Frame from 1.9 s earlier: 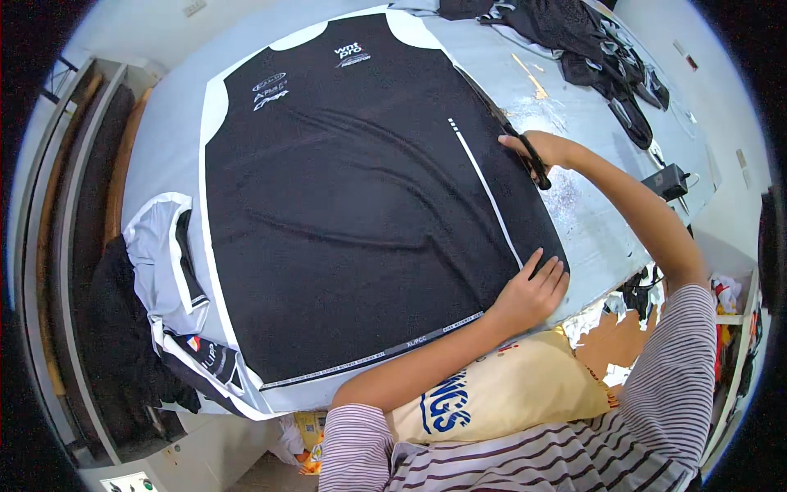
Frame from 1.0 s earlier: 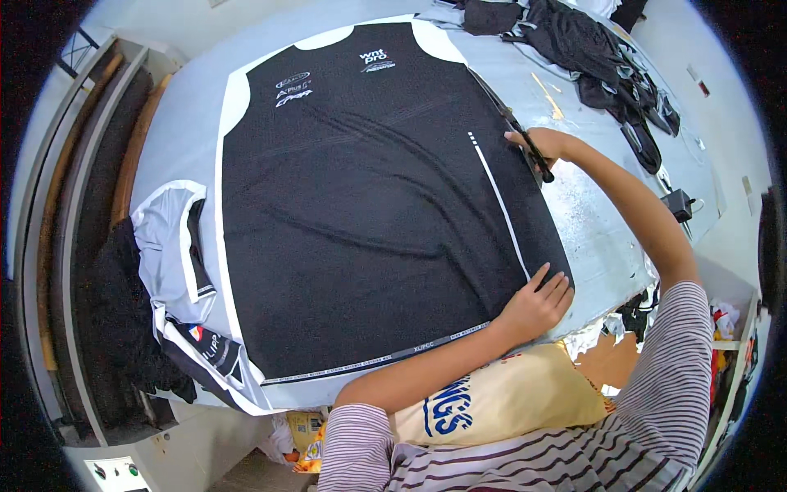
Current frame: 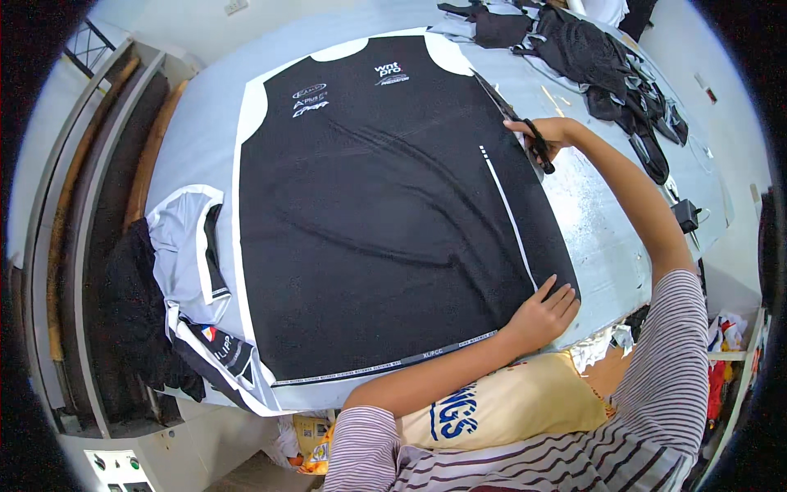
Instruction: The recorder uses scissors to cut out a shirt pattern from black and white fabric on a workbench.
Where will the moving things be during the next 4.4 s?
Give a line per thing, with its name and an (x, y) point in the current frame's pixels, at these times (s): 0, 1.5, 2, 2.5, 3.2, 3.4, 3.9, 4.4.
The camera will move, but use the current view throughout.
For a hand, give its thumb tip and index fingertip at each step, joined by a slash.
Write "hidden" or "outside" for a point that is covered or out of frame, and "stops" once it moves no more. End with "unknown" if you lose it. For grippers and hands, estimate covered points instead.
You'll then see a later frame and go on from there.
large black scissors: (516, 123) (593, 285) (561, 337) (548, 318) (548, 320) (548, 321) (549, 320) (533, 303)
black and white printed shirt panel: (387, 212) (379, 272) (373, 241) (368, 246) stops
left hand: (563, 318)/(574, 301) (453, 286)/(451, 264) (484, 291)/(486, 235) (489, 290)/(479, 228) unknown
right hand: (502, 125)/(527, 149) (598, 323)/(602, 325) (581, 385)/(586, 375) (565, 368)/(576, 361) (559, 362)/(574, 366) (559, 362)/(575, 368) (561, 361)/(574, 367) (547, 346)/(563, 349)

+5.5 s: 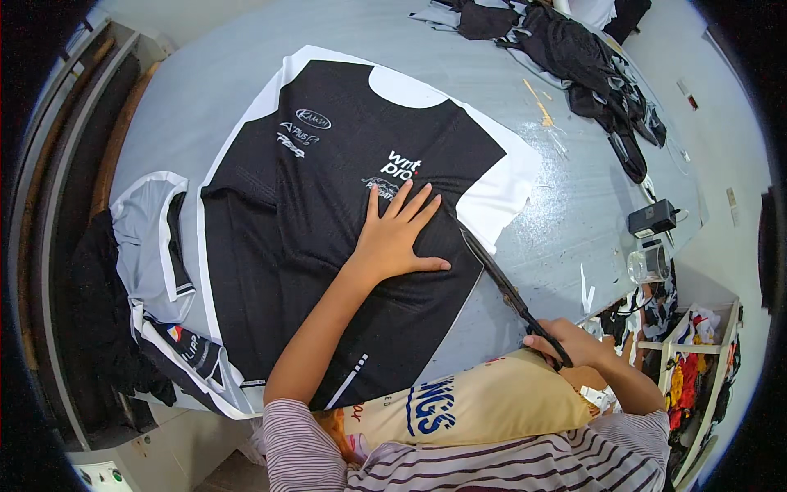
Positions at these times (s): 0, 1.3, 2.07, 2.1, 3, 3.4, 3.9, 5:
large black scissors: (514, 300) (528, 304) (531, 307) (530, 307) (532, 264) (555, 276) (536, 266) (488, 217)
black and white printed shirt panel: hidden (333, 241) (301, 245) (303, 247) (323, 260) (328, 254) (328, 254) (324, 249)
right hand: (525, 340)/(542, 349) (544, 349)/(550, 354) (545, 355)/(549, 358) (545, 354)/(549, 357) (534, 306)/(543, 318) (552, 306)/(554, 319) (539, 300)/(543, 316) (498, 240)/(511, 268)

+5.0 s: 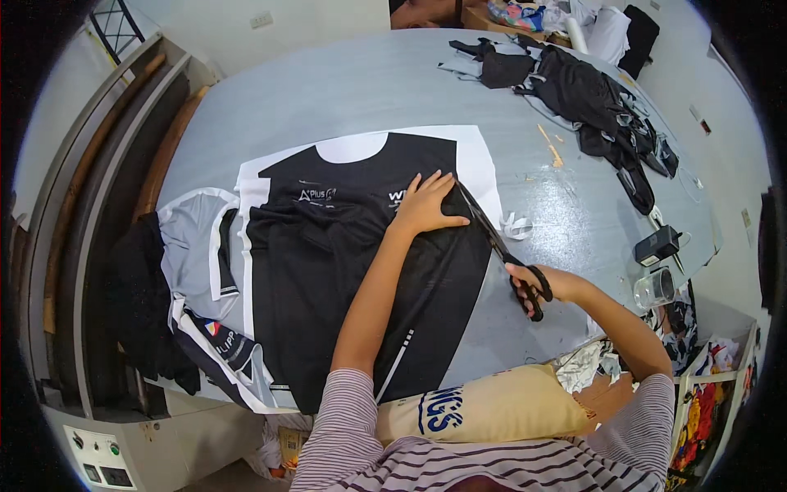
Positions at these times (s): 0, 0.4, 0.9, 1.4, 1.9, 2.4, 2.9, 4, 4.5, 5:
large black scissors: (500, 247) (499, 251) (498, 250) (499, 252) (502, 254) (497, 246) (494, 243) (489, 237) (489, 236) (483, 229)
left hand: (467, 226)/(450, 178) (467, 227)/(447, 178) (467, 231)/(446, 176) (467, 231)/(446, 175) (465, 216)/(440, 173) (453, 213)/(436, 172) (455, 219)/(433, 174) (451, 204)/(426, 171) stops
right hand: (508, 265)/(521, 292) (506, 271)/(527, 298) (503, 270)/(526, 298) (503, 274)/(525, 297) (506, 278)/(525, 298) (495, 258)/(520, 290) (494, 260)/(516, 284) (484, 251)/(509, 279) (485, 252)/(511, 281) (474, 234)/(500, 266)

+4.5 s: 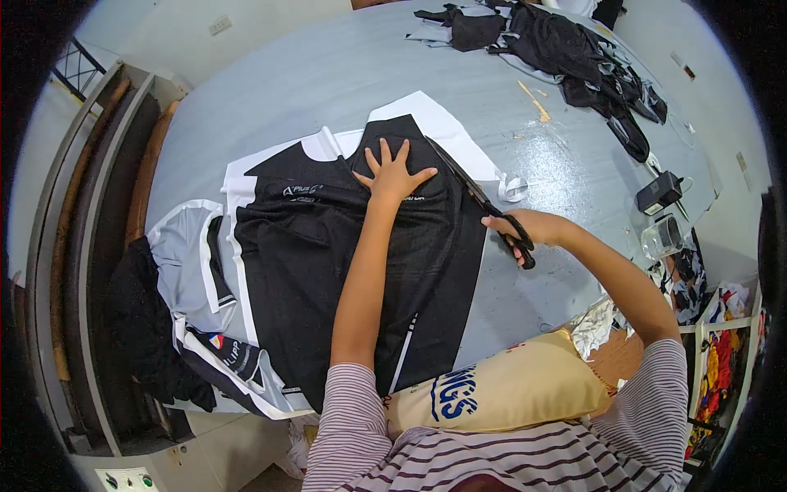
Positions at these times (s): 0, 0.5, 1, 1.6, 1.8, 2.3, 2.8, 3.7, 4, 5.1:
large black scissors: (483, 202) (476, 195) (467, 185) (455, 174) (456, 172) (449, 163) (446, 151) (583, 286) (575, 276) (562, 260)
right hand: (481, 218)/(513, 245) (467, 201)/(499, 232) (459, 194)/(483, 221) (448, 183)/(474, 211) (447, 179)/(473, 208) (438, 169)/(466, 198) (437, 159)/(464, 181) (597, 325)/(600, 326) (587, 303)/(595, 312) (578, 283)/(596, 301)

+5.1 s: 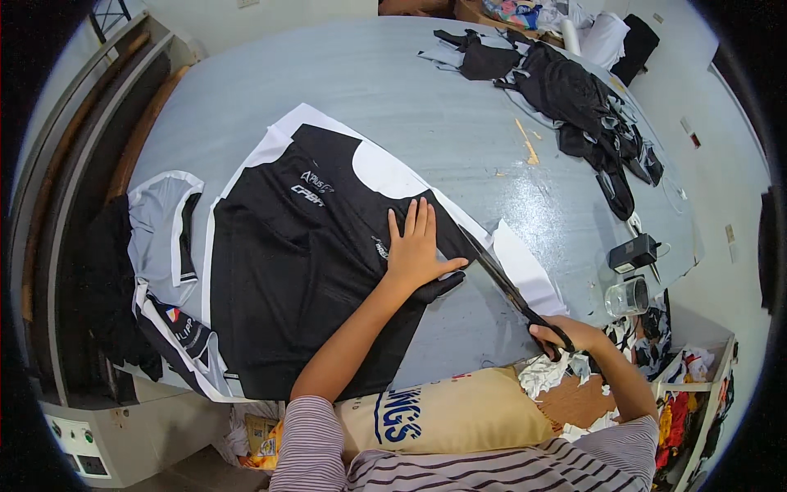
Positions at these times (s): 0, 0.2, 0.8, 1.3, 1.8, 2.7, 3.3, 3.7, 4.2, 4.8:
large black scissors: (519, 303) (519, 303) (521, 305) (511, 291) (513, 296) (503, 281) (495, 271) (488, 264) (489, 259) (487, 254)
right hand: (530, 328)/(546, 347) (526, 330)/(535, 342) (530, 337)/(540, 344) (521, 321)/(530, 333) (520, 327)/(533, 336) (510, 311)/(528, 325) (501, 300)/(521, 320) (495, 292)/(518, 312) (495, 287)/(520, 311) (493, 278)/(516, 300)

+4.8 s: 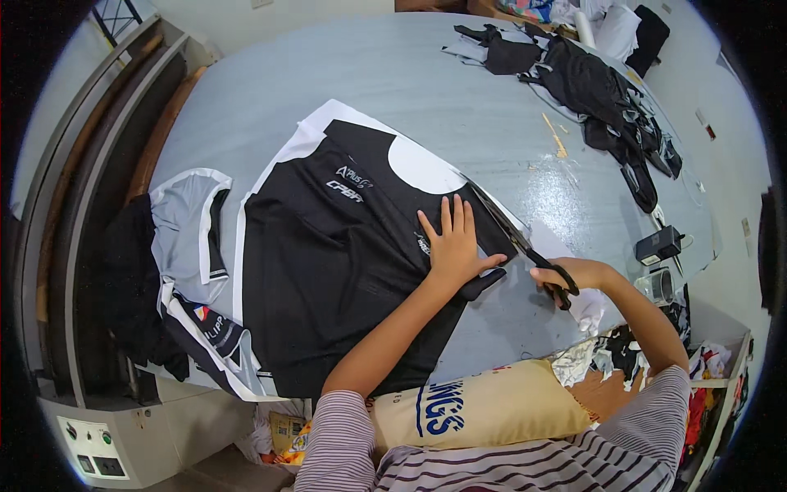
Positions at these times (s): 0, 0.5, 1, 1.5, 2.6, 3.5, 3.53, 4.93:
large black scissors: (524, 246) (518, 241) (514, 239) (554, 246) (598, 310) (613, 319) (614, 314) (567, 392)
black and white printed shirt panel: (354, 262) (354, 262) (345, 259) (360, 255) (488, 195) (483, 212) (478, 210) (440, 225)
white fabric offcut: (559, 255) (559, 255) (559, 255) (539, 218) hidden hidden hidden hidden
left hand: (503, 260)/(464, 204) (501, 259)/(464, 204) (496, 259)/(458, 202) (357, 248)/(319, 248) (385, 175)/(369, 149) (470, 144)/(458, 131) (456, 142)/(443, 127) (527, 332)/(534, 279)
right hand: (532, 270)/(552, 292) (523, 256)/(546, 285) (517, 258)/(538, 280) (556, 252)/(549, 271) (582, 364)/(585, 360) (588, 351)/(589, 353) (587, 350)/(588, 353) (577, 430)/(574, 422)

